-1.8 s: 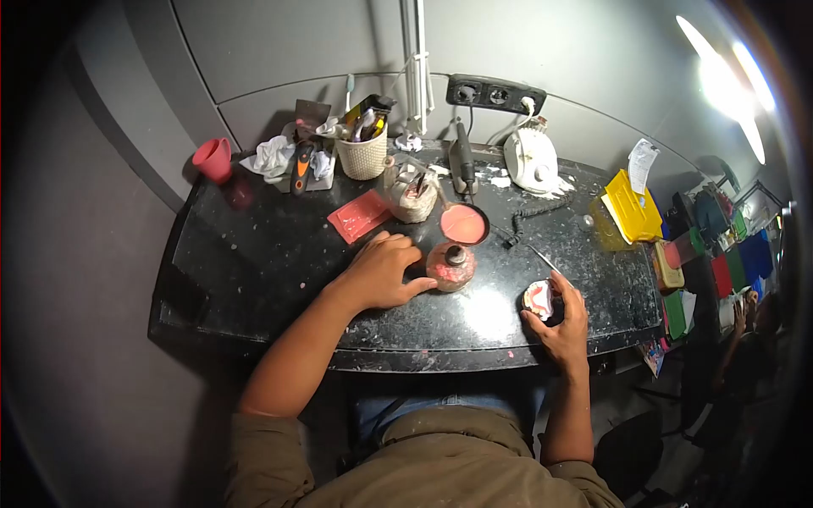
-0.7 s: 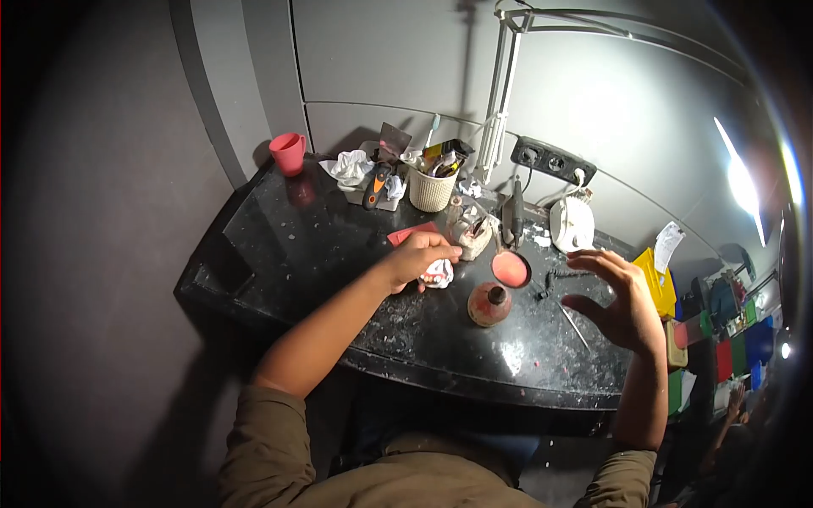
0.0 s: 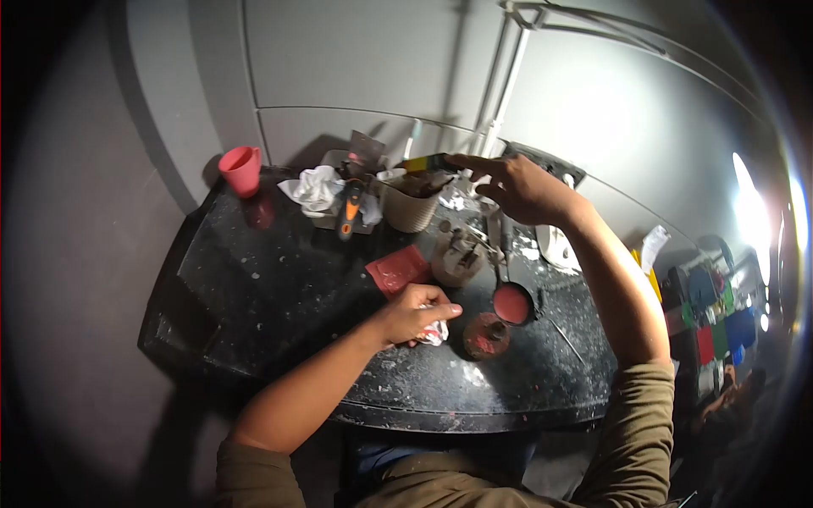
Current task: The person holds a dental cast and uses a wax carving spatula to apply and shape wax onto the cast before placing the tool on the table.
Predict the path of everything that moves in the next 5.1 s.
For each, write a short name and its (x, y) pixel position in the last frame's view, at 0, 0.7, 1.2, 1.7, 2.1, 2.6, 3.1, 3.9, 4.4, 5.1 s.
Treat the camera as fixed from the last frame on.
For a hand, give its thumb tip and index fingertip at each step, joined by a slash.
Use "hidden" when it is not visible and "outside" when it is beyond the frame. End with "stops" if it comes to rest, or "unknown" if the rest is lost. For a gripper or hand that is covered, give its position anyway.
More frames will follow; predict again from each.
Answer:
white dental cast with pink wax: (433, 333) (434, 332) (434, 331) (433, 329) (433, 327) (434, 335) (439, 345) (443, 348) (458, 340) (460, 326)
wooden-handled wax spatula: hidden hidden hidden (443, 161) (529, 161) (540, 453) (506, 506) (662, 318) (591, 321) (569, 322)
yellow and black package: (428, 163) (421, 151) (420, 148) (430, 154) stops
left hand: (459, 309)/(450, 320) (461, 309)/(451, 318) (459, 309)/(449, 318) (459, 307)/(448, 318) (456, 304)/(448, 312) (457, 316)/(458, 323) (461, 330)/(457, 342) (468, 339)/(460, 339) (480, 351)/(474, 330) (469, 314)/(472, 295)
right hand: (482, 190)/(455, 158) (456, 154)/(430, 129) (452, 173)/(435, 158) (461, 164)/(454, 156) (590, 154)/(588, 140) (583, 404)/(582, 399) (518, 491)/(513, 471) (648, 332)/(643, 303) (586, 325)/(589, 316) (575, 321)/(572, 314)

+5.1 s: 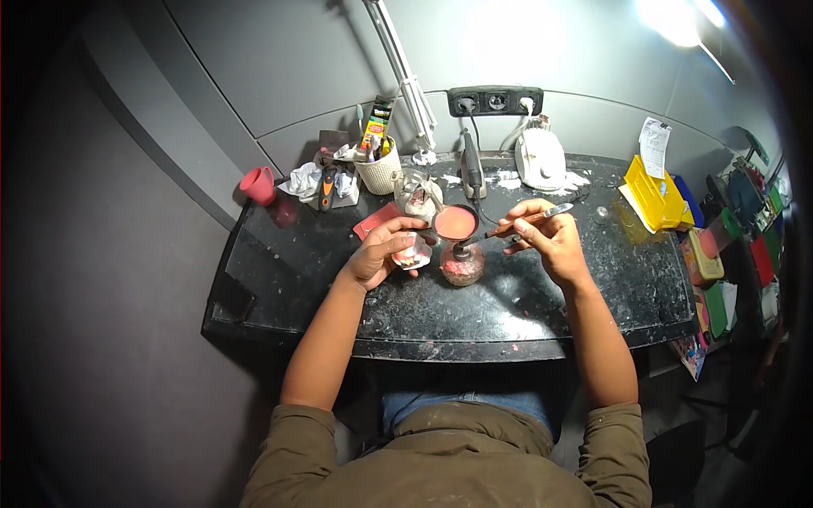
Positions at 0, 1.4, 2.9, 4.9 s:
wooden-handled wax spatula: (513, 226) (570, 309) (540, 367) (564, 301)
left hand: (409, 238)/(423, 226) (428, 244)/(435, 238) stops
right hand: (518, 223)/(515, 217) (563, 321)/(564, 292) (538, 381)/(534, 338) (543, 316)/(567, 288)

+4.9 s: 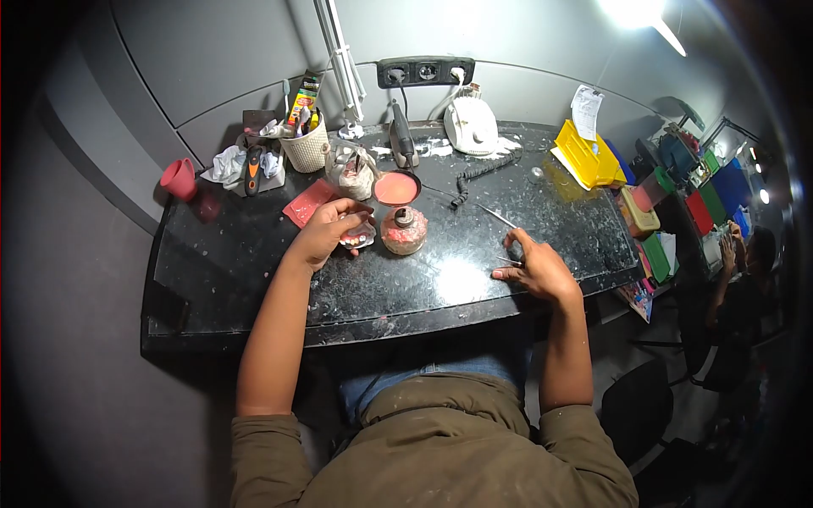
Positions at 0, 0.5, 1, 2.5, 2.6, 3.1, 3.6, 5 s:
wooden-handled wax spatula: (513, 258) (514, 259) (514, 259) (537, 278) (538, 279) (552, 296) hidden (471, 184)
left hand: (363, 215)/(371, 211) (363, 215)/(370, 212) (362, 215)/(370, 212) (363, 215)/(370, 213) (364, 215)/(371, 213) (365, 214)/(372, 213) (363, 215)/(371, 212) (351, 228)/(364, 206)
right hand: (495, 275)/(514, 245) (495, 274)/(514, 250) (496, 274)/(514, 252) (517, 295)/(530, 269) (516, 296)/(531, 270) (535, 313)/(540, 297) (537, 376)/(518, 354) (488, 166)/(482, 166)

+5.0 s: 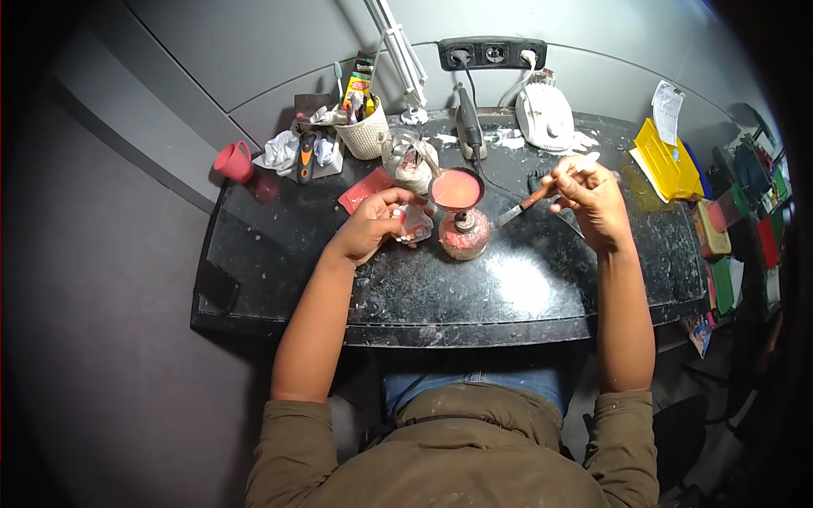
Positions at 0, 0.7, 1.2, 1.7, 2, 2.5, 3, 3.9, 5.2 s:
white dental cast with pink wax: (412, 225) (379, 188) (359, 181) (381, 190) (380, 195) (385, 195) (387, 193) (317, 317) (334, 369)
wooden-handled wax spatula: (540, 193) (517, 192) (516, 190) (516, 192) (513, 190) (515, 190) (515, 191) (553, 236) (553, 236)
left hand: (406, 227)/(422, 203) (395, 211)/(374, 162) (376, 194)/(330, 154) (408, 208)/(371, 168) (404, 206)/(373, 165) (407, 207)/(375, 176) (407, 203)/(381, 169) (338, 335)/(306, 293) (349, 376)/(332, 349)
right hand: (561, 172)/(555, 171) (544, 178)/(536, 180) (544, 177)/(539, 179) (544, 177)/(538, 181) (540, 181)/(536, 182) (541, 184)/(538, 181) (542, 184)/(539, 181) (628, 353)/(646, 351) (462, 448)/(449, 427)

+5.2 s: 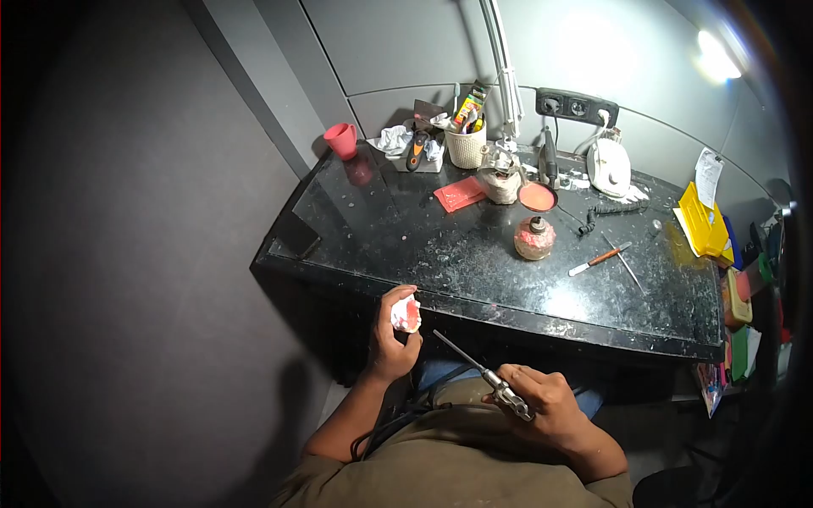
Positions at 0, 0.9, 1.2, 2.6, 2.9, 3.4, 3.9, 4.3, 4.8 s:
white dental cast with pink wax: (405, 314) (415, 314) (408, 305) hidden hidden (449, 194) (449, 184) (446, 186) (467, 195)
wooden-handled wax spatula: (601, 258) (601, 258) (601, 258) (601, 258) (601, 258) (596, 260) (605, 212) (598, 209) (582, 207)
metal air blow gun: (503, 390) (522, 392) (560, 402) hidden hidden hidden hidden hidden hidden
left hand: (414, 327)/(413, 292) (420, 328)/(423, 293) (419, 321)/(413, 285) (460, 201)/(463, 200) (436, 192)/(438, 186) (460, 209)/(450, 189) (456, 191)/(449, 170) (460, 191)/(451, 180) (491, 191)/(476, 185)
right hand: (502, 408)/(500, 377) (517, 406)/(517, 380) (554, 415)/(546, 389) (648, 382)/(658, 380) (637, 354)/(652, 359) (605, 248)/(617, 262) (606, 206)/(609, 210) (612, 194)/(611, 200) (598, 196)/(593, 206)

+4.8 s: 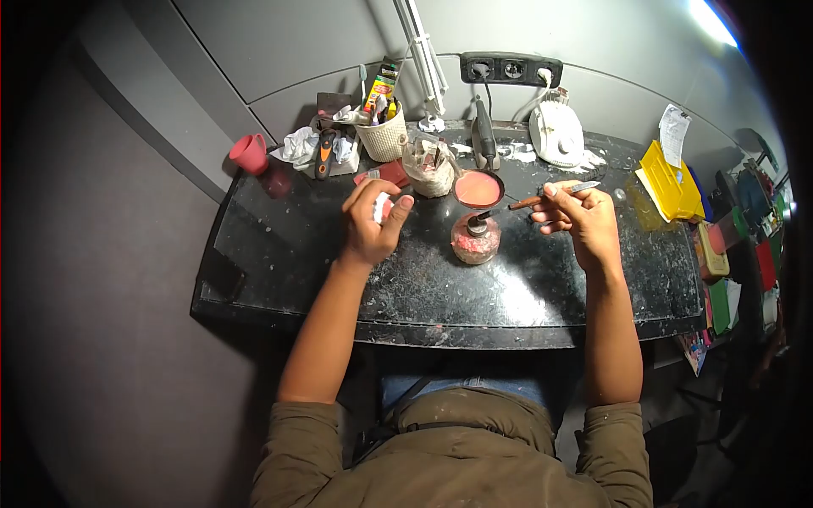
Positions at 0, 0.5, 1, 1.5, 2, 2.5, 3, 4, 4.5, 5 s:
white dental cast with pink wax: (384, 208) (427, 213) (425, 214) (435, 251) (436, 246) (434, 234) (434, 228) stops
wooden-handled wax spatula: (531, 201) (529, 203) (532, 201) (545, 204) (539, 203) (536, 201) (535, 202) (527, 181) (527, 187) (505, 213)
left hand: (411, 199)/(394, 192) (421, 204)/(428, 182) (415, 208)/(429, 187) (441, 233)/(456, 238) (438, 220)/(454, 233) (425, 211)/(446, 212) (423, 227)/(441, 203) (426, 236)/(444, 191) (424, 232)/(438, 194) (413, 231)/(436, 200)
right hand: (551, 185)/(544, 196) (552, 189)/(544, 196) (556, 185)/(548, 196) (566, 183)/(559, 197) (560, 184)/(553, 198) (559, 184)/(551, 196) (559, 185)/(550, 193) (552, 163)/(542, 170) (548, 170)/(539, 181) (524, 209)/(517, 206)

